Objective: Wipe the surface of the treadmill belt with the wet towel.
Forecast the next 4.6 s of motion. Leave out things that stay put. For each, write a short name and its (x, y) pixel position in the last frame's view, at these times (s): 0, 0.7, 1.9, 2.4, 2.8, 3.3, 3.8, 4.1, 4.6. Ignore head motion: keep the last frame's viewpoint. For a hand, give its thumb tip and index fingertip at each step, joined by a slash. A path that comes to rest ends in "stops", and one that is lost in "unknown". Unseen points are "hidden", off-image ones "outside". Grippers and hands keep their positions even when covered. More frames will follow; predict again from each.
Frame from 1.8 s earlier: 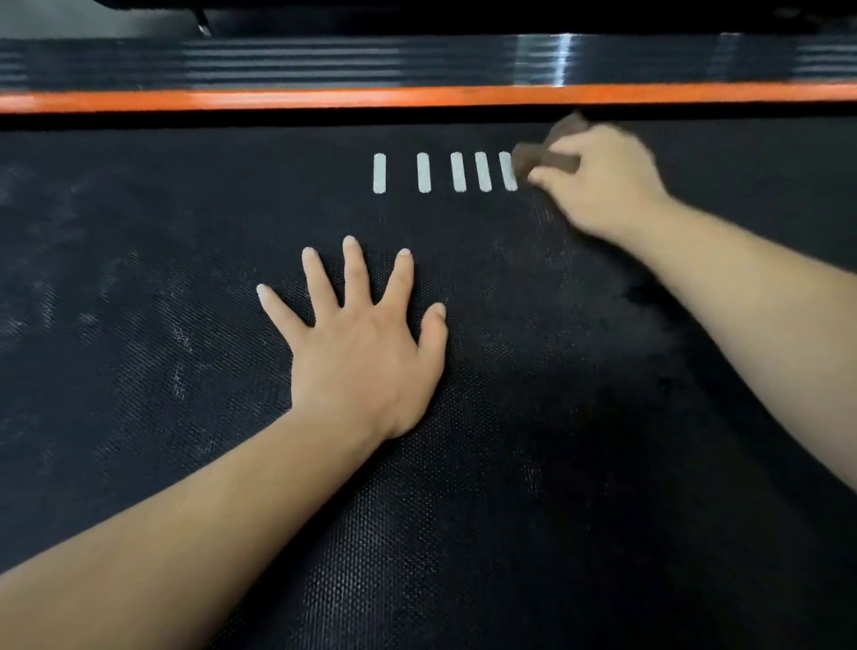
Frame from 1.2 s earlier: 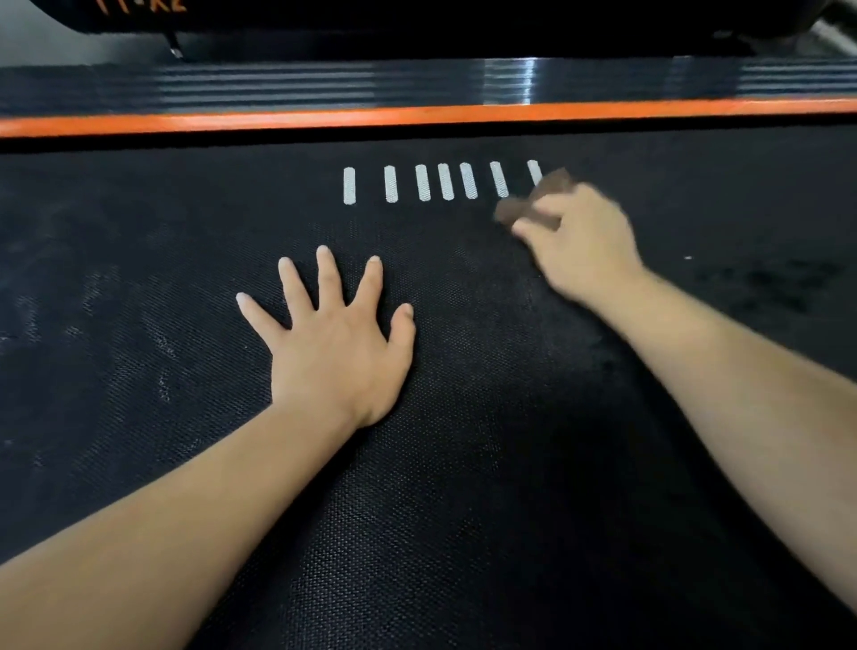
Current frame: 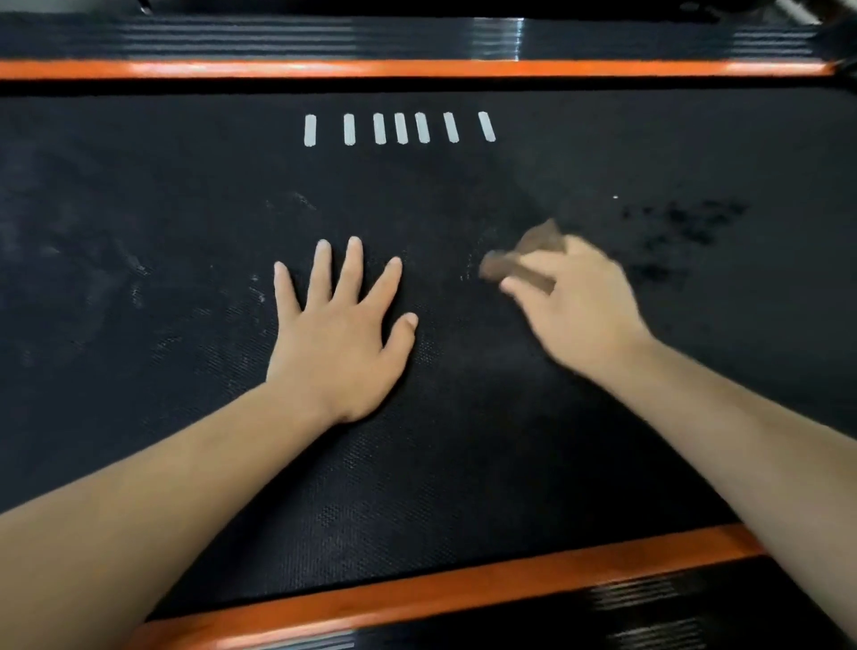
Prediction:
brown towel: (522, 257) (555, 330) (632, 262) (580, 258) (547, 215) (529, 141) (517, 90) (519, 77) (526, 92)
left hand: (407, 311)/(390, 255) (407, 314)/(390, 258) (470, 251)/(446, 219) (475, 233)/(453, 196) (482, 236)/(458, 198) (485, 232)/(458, 196) (499, 213)/(468, 179) (506, 221)/(471, 181) (509, 221)/(472, 179)
right hand: (503, 276)/(500, 259) (533, 349)/(523, 323) (606, 285)/(590, 270) (560, 281)/(546, 266) (532, 229)/(526, 223) (511, 160)/(517, 160) (502, 101)/(516, 119) (502, 87)/(517, 99) (513, 108)/(521, 120)

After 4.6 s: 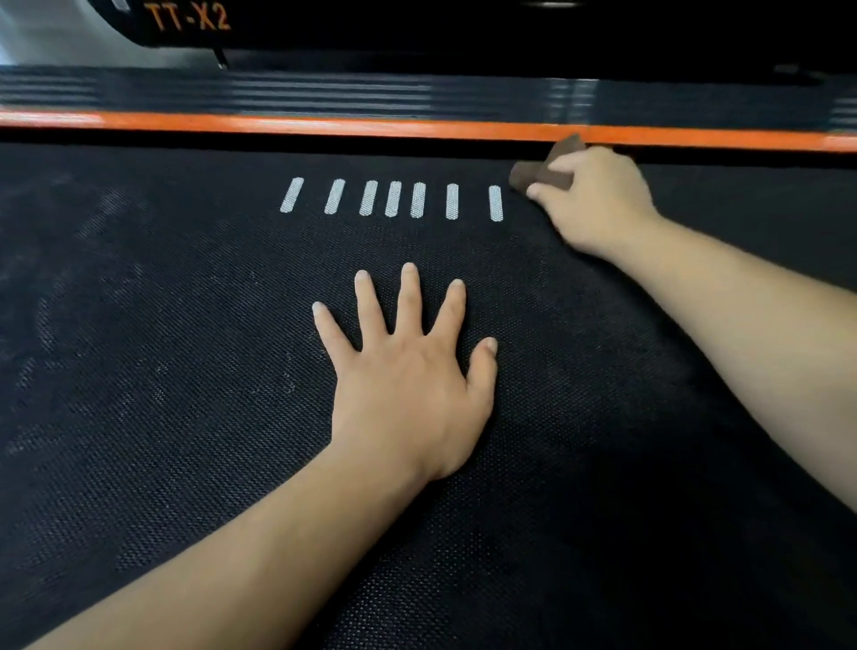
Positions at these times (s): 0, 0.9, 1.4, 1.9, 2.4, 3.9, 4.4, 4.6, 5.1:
brown towel: (546, 168) (598, 202) (653, 196) (645, 258) (639, 411) outside outside (841, 470) (777, 458)
left hand: (488, 336)/(455, 271) (490, 336)/(454, 273) (490, 337)/(452, 276) (488, 340)/(451, 276) (486, 340)/(450, 280) (541, 485)/(496, 384) (632, 410)/(587, 342) stops
right hand: (528, 185)/(540, 198) (578, 222)/(581, 223) (623, 209)/(637, 229) (622, 272)/(623, 261) (608, 438)/(591, 408) outside outside (801, 499)/(780, 461) (736, 492)/(713, 457)

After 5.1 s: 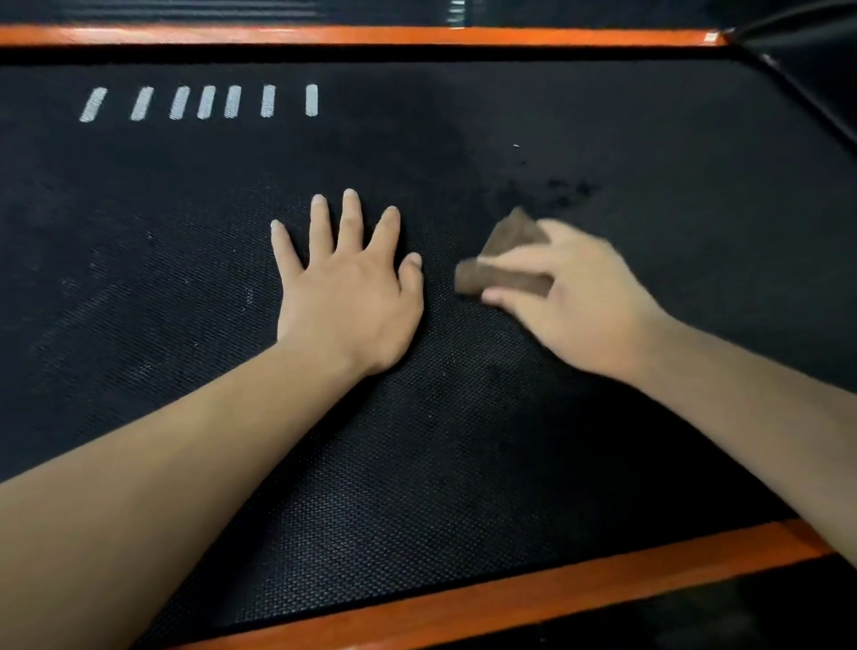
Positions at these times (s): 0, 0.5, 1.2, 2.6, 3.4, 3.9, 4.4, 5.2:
brown towel: (505, 261) (517, 172) (474, 164) (458, 55) (521, 93) (567, 167) (634, 212) (716, 335)
left hand: (409, 252)/(387, 206) (414, 253)/(391, 203) (421, 224)/(389, 178) (422, 219)/(391, 170) (421, 219)/(390, 172) (421, 224)/(388, 180) (420, 227)/(387, 182) (471, 276)/(442, 241)
right hand: (479, 292)/(469, 273) (492, 195)/(496, 188) (449, 199)/(447, 192) (441, 68)/(454, 83) (507, 115)/(510, 117) (548, 186)/(544, 186) (605, 221)/(599, 218) (677, 364)/(654, 333)

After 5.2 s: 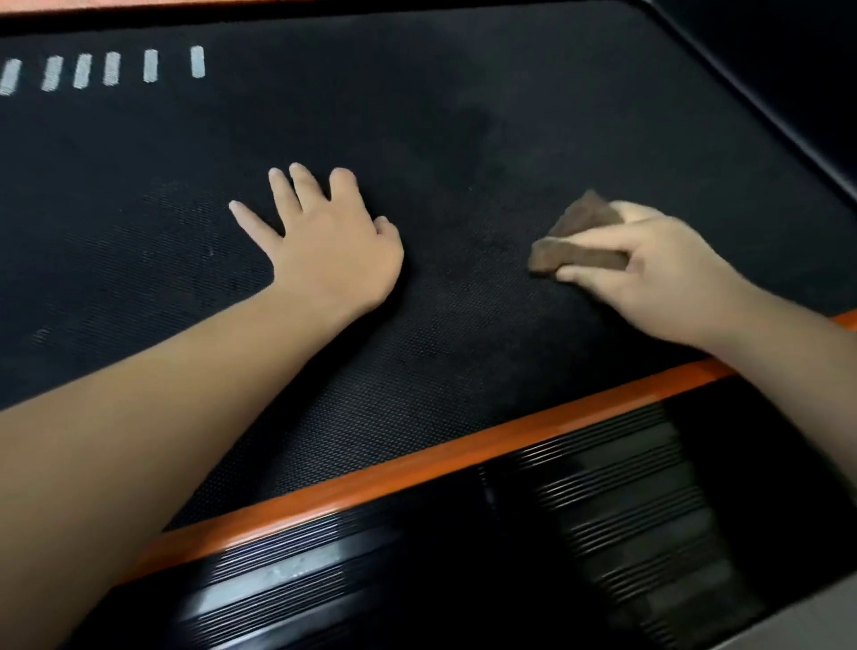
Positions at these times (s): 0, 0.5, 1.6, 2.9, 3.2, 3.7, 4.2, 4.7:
brown towel: (578, 241) (564, 217) (519, 75) (438, 64) outside (461, 26) (504, 6) (538, 13)
left hand: (370, 219)/(343, 190) (412, 185)/(383, 161) (417, 180)/(392, 143) (439, 135)/(401, 105) (441, 135)/(402, 104) (441, 133)/(401, 101) (440, 134)/(400, 104) (440, 137)/(400, 110)
right hand: (549, 271)/(533, 249) (543, 242)/(529, 220) (505, 84)/(512, 87) (427, 84)/(418, 81) (438, 10)/(448, 21) (448, 45)/(450, 54) (487, 31)/(494, 42) (523, 25)/(533, 39)

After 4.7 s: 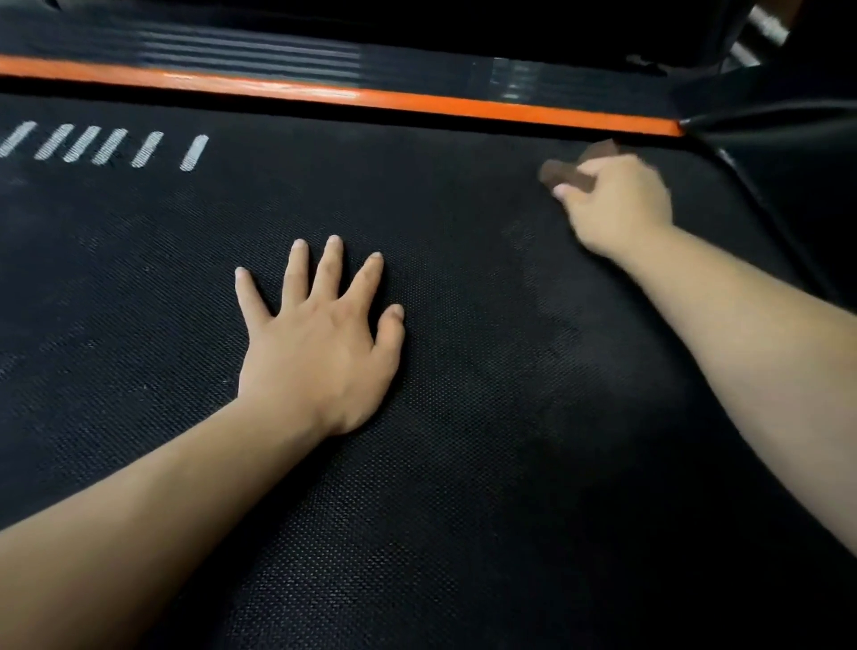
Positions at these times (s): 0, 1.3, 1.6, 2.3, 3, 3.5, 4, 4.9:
brown towel: (574, 169) (528, 462) (572, 421) (736, 515) (659, 380) (640, 257) (598, 254) (571, 161)
left hand: (395, 302)/(374, 251) (394, 304)/(372, 251) (393, 306)/(371, 255) (405, 313)/(388, 280) (495, 313)/(474, 265) (501, 315)/(478, 261) (518, 316)/(489, 259) (522, 314)/(490, 253)
right hand: (554, 179)/(565, 192) (508, 502)/(490, 454) (551, 453)/(542, 411) (681, 550)/(655, 497) (631, 405)/(607, 373) (615, 268)/(614, 263) (576, 268)/(570, 254) (551, 182)/(565, 193)

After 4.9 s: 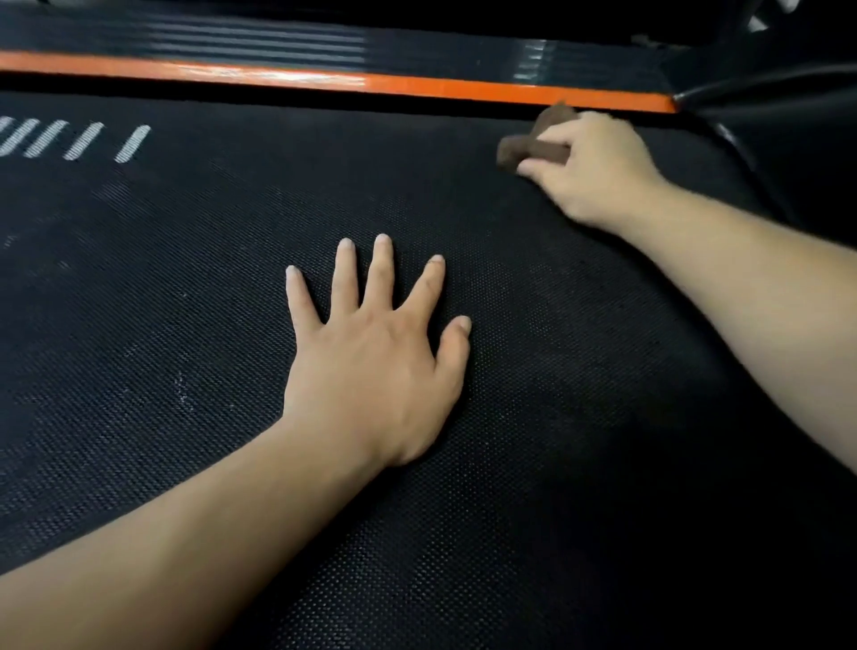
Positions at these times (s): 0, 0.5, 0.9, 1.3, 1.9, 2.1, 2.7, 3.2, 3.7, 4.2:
brown towel: (537, 141) (619, 109) (640, 117) (637, 141) (628, 290) (686, 242) (672, 496) outside (681, 330) (682, 224)
left hand: (462, 313)/(436, 245) (464, 311)/(435, 242) (463, 312)/(434, 244) (463, 311)/(433, 246) (462, 315)/(432, 251) (460, 316)/(432, 253) (458, 315)/(429, 254) (457, 315)/(428, 255) (495, 299)/(439, 250) (501, 297)/(452, 236)
right hand: (515, 164)/(533, 177) (597, 118)/(614, 129) (620, 125)/(630, 143) (610, 152)/(621, 168) (592, 307)/(588, 289) (653, 253)/(667, 248) (644, 530)/(619, 476) outside/(775, 617) (655, 348)/(645, 323) (663, 239)/(656, 227)

